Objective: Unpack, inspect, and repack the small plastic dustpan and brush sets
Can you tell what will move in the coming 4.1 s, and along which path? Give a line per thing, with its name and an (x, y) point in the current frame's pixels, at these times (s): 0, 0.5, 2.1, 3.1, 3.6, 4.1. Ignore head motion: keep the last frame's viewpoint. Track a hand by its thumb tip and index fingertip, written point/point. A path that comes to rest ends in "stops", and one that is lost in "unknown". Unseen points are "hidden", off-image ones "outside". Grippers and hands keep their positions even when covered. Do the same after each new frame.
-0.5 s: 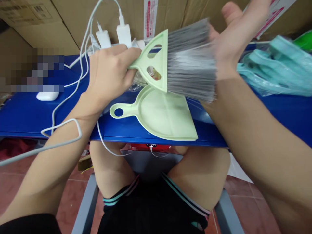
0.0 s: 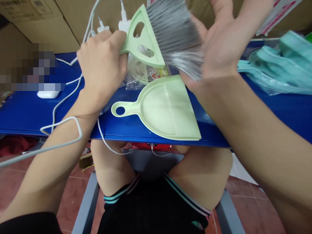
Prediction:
small green hand brush with gray bristles: (150, 39) (170, 73) (146, 20) (178, 47) (184, 87) (187, 114)
left hand: (119, 53)/(118, 51) (132, 72)/(142, 63) (114, 42)/(106, 41) (162, 85)/(148, 41) (160, 115)/(157, 70) (162, 134)/(166, 87)

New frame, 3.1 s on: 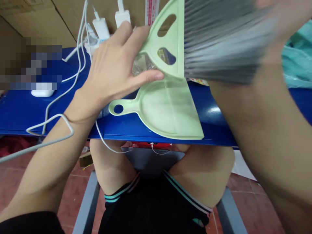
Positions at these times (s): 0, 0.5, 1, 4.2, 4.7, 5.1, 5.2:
small green hand brush with gray bristles: (179, 38) (186, 82) (189, 112) (184, 63) (162, 12) (139, 6) (135, 5)
left hand: (162, 81)/(147, 33) (161, 114)/(157, 65) (162, 135)/(167, 84) (161, 100)/(139, 71) (136, 34)/(114, 38) unknown

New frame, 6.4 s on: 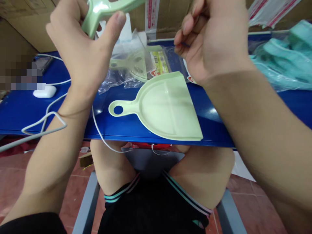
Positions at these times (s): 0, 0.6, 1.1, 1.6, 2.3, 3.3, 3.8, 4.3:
small green hand brush with gray bristles: (129, 3) (130, 2) (130, 3) (136, 5) (144, 8) (145, 19) (147, 29) (154, 40)
left hand: (128, 6)/(83, 31) (133, 9)/(81, 32) (124, 14)/(80, 33) (136, 13)/(83, 34) (132, 25)/(91, 39) (137, 32)/(98, 38) (138, 60)/(118, 50) (142, 72)/(121, 55)
right hand: outside/(195, 17) outside/(183, 9) outside/(189, 2) outside/(195, 8) outside/(204, 2) outside/(186, 9) outside/(182, 5) outside/(188, 8)

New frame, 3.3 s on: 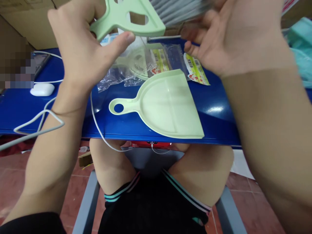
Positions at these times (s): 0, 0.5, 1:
small green hand brush with gray bristles: (147, 12) (149, 22) (156, 34)
left hand: (138, 26)/(97, 32) (140, 54)/(118, 45) (143, 68)/(121, 52)

